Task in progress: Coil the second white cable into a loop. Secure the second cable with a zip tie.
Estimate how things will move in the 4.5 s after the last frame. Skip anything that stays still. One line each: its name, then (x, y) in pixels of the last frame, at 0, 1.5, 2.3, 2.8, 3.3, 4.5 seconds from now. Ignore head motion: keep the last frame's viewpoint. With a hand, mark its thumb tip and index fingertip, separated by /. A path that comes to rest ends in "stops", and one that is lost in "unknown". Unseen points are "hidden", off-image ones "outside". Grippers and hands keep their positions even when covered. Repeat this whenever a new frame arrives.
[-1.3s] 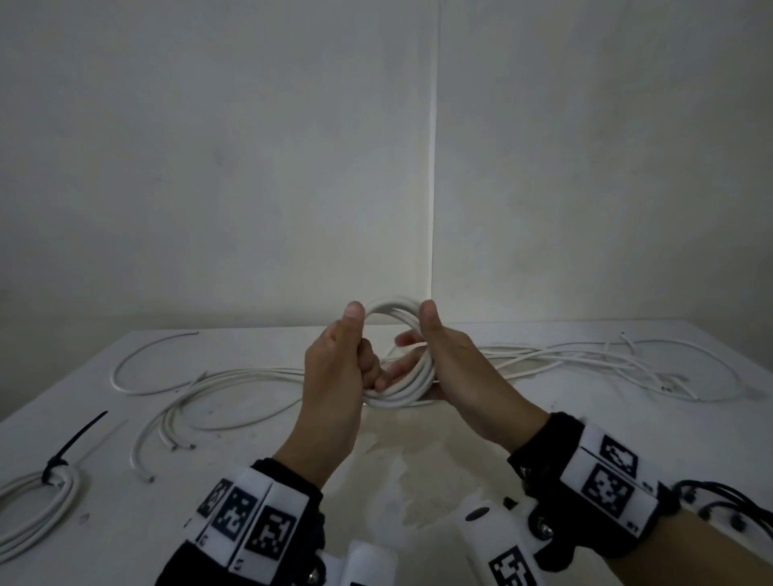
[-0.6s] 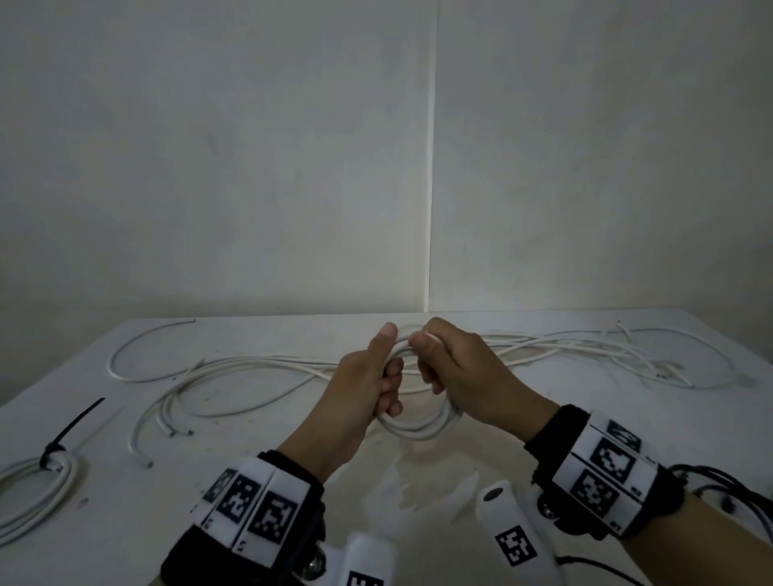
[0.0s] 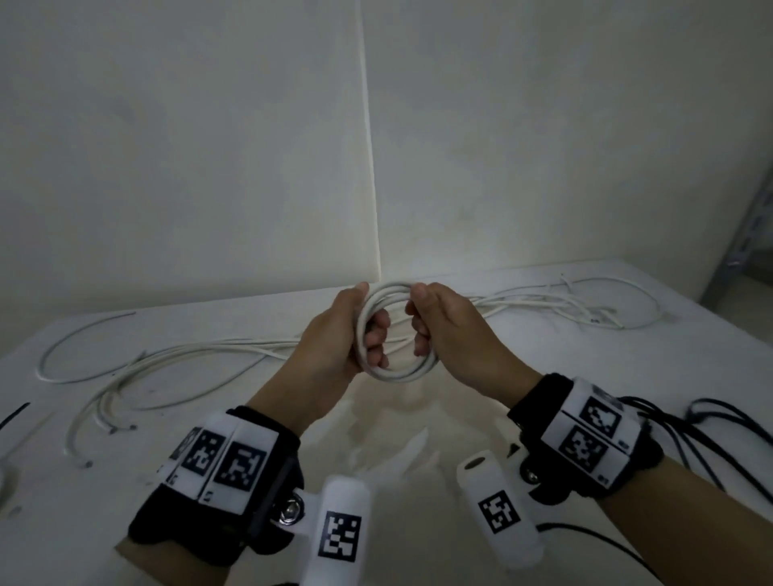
white cable: (396, 332) (515, 371) (429, 345) (410, 350) (398, 350) (400, 367)
black zip tie: hidden (663, 414) (450, 361) (423, 350) (390, 327) (392, 318)
left hand: (363, 278)/(385, 323) (501, 315)/(495, 350) (396, 294)/(400, 336) (387, 302)/(405, 327) (366, 287)/(386, 315) (380, 299)/(402, 324)
right hand: (410, 281)/(408, 313) (636, 399)/(663, 410) (444, 351)/(463, 332) (411, 331)/(440, 323) (400, 361)/(383, 349) (392, 310)/(392, 336)

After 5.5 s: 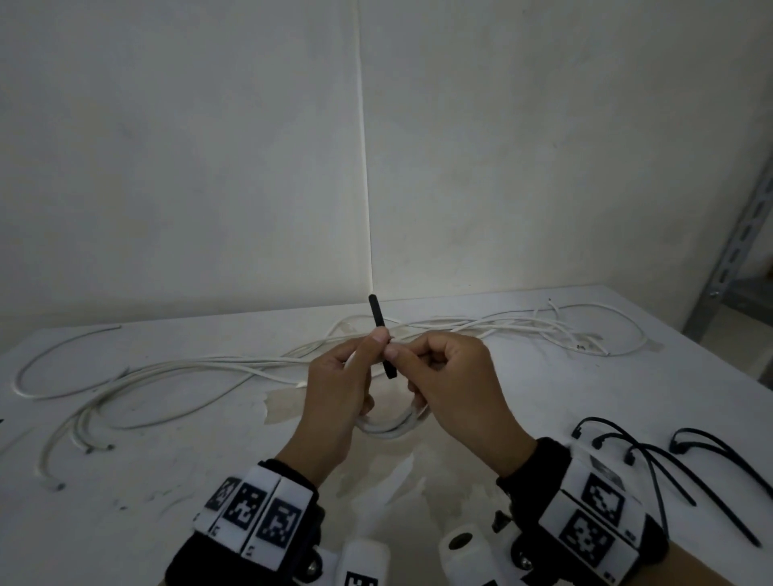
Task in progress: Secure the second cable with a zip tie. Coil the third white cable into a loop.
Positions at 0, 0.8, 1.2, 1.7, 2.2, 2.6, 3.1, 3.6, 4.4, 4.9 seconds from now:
white cable: (391, 396) (393, 406) (399, 403) (389, 403) (361, 379) (322, 381) (258, 400) (148, 454) outside outside
black zip tie: (383, 336) (404, 322) (414, 310) (390, 321) (361, 310) (329, 318) (273, 338) (185, 385) outside outside
left hand: (380, 327)/(394, 357) (394, 348)/(404, 360) (403, 342)/(409, 359) (388, 331)/(396, 363) (343, 330)/(366, 347) (308, 326)/(322, 356) (250, 371)/(271, 367) (156, 412)/(173, 413) outside outside
right hand: (385, 342)/(397, 364) (388, 323)/(390, 331) (398, 299)/(404, 316) (390, 302)/(388, 325) (380, 317)/(376, 352) (344, 330)/(339, 360) (290, 356)/(277, 369) (181, 390)/(202, 362) (149, 402)/(176, 390) (206, 398)/(223, 383)

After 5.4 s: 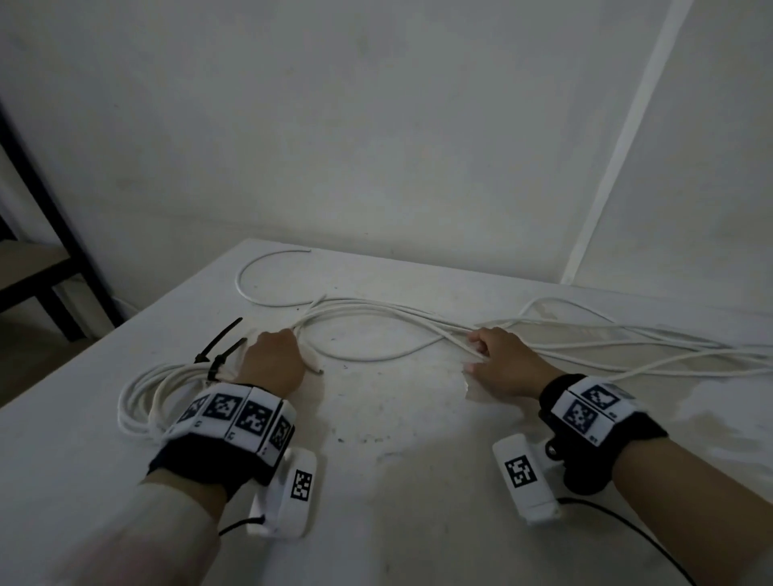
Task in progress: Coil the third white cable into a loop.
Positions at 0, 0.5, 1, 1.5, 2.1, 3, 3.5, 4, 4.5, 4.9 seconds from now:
white cable: (447, 332) (458, 282) (496, 253) (569, 318) (679, 324) (695, 352) (674, 349) (665, 343) (687, 351) (656, 350)
left hand: (285, 352)/(280, 353) (292, 355)/(286, 354) (357, 265)/(363, 267) (480, 227)/(495, 238) (632, 287)/(659, 333) (673, 268)/(673, 310) (653, 275)/(647, 312) (623, 272)/(628, 311) (660, 317)/(645, 321) (643, 320)/(637, 330)
right hand: (462, 362)/(467, 340) (510, 305)/(497, 303) (547, 336)/(539, 331) (669, 352)/(669, 356) (711, 282)/(682, 312) (746, 269)/(690, 309) (722, 284)/(685, 306) (686, 282)/(693, 314) (698, 284)/(702, 317) (695, 290)/(691, 318)

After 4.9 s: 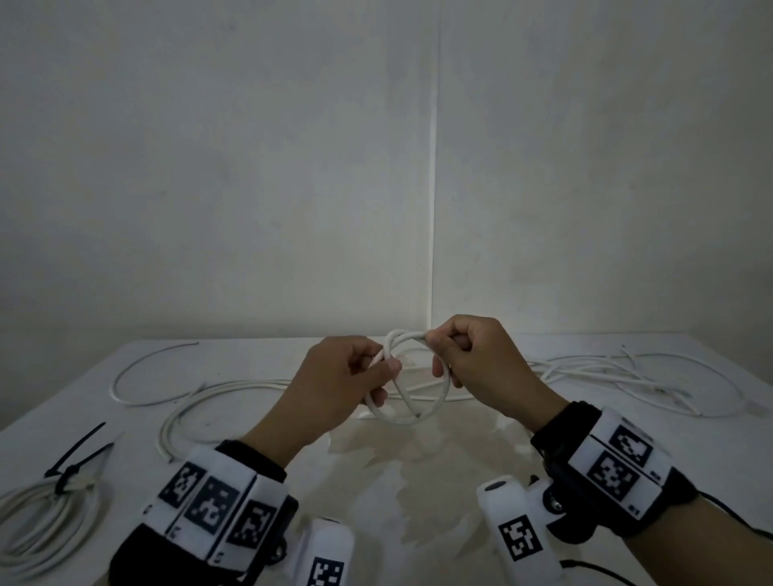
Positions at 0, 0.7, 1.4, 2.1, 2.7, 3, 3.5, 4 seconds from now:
white cable: (407, 377) (408, 386) (410, 391) (415, 383) (340, 333) (326, 338) (331, 350) (367, 382)
left hand: (394, 357)/(393, 365) (380, 359)/(388, 373) (384, 359)/(372, 391) (383, 351)/(386, 387) (283, 317)/(278, 339) (273, 313)/(273, 342) (314, 323)/(323, 354) (354, 353)/(361, 386)
right hand: (425, 330)/(427, 349) (420, 347)/(432, 365) (424, 344)/(421, 366) (426, 341)/(428, 363) (479, 325)/(478, 327) (446, 376)/(435, 371) (393, 384)/(368, 385) (362, 373)/(363, 371)

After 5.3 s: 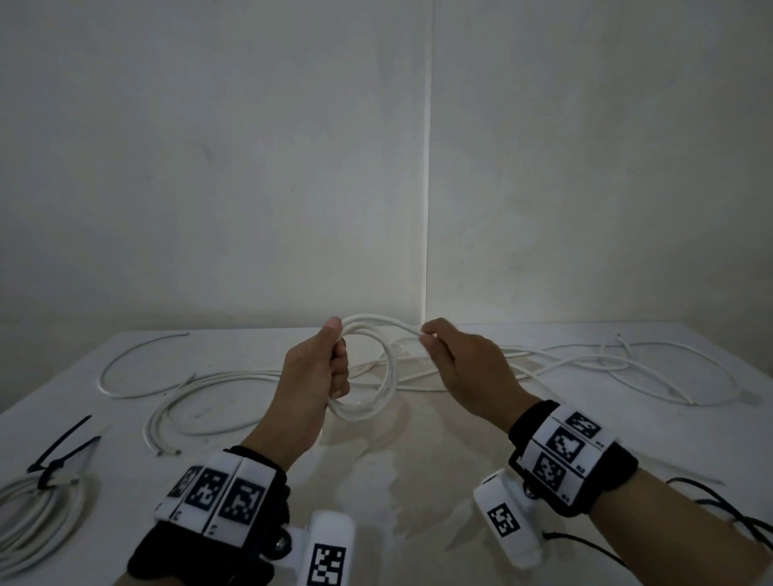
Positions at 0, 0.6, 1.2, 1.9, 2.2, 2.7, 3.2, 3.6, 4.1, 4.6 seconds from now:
white cable: (366, 366) (382, 392) (361, 350) (325, 339) (367, 345) (402, 400) (404, 395) (413, 380) (415, 399) (410, 406)
left hand: (337, 317)/(337, 352) (361, 330)/(368, 378) (319, 302)/(333, 337) (289, 292)/(308, 326) (356, 326)/(372, 364) (395, 341)/(395, 388) (389, 334)/(376, 372) (388, 329)/(393, 372) (401, 333)/(396, 379) (392, 329)/(400, 378)
right hand: (419, 334)/(418, 336) (447, 290)/(441, 301) (422, 328)/(408, 317) (381, 413)/(378, 412) (365, 395)/(370, 401) (404, 340)/(411, 346) (419, 322)/(413, 346) (421, 321)/(425, 353) (410, 331)/(411, 362) (404, 346)/(407, 363)

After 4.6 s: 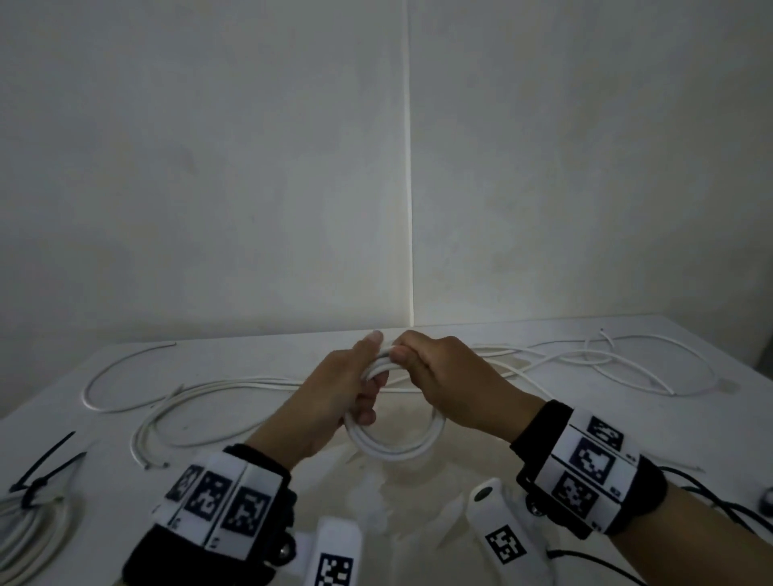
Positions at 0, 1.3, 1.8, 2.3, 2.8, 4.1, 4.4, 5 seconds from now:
white cable: (395, 408) (396, 396) (413, 422) (395, 399) (406, 408) (402, 400) (417, 392) (542, 458)
left hand: (376, 333)/(384, 380) (364, 331)/(372, 380) (395, 344)/(410, 406) (374, 350)/(382, 385) (406, 365)/(400, 392) (399, 363)/(395, 387) (401, 349)/(398, 380) (517, 386)/(521, 435)
right hand: (388, 349)/(392, 366) (404, 377)/(398, 380) (401, 352)/(415, 395) (403, 345)/(402, 376) (412, 356)/(411, 372) (411, 365)/(397, 367) (424, 358)/(409, 352) (551, 430)/(536, 420)

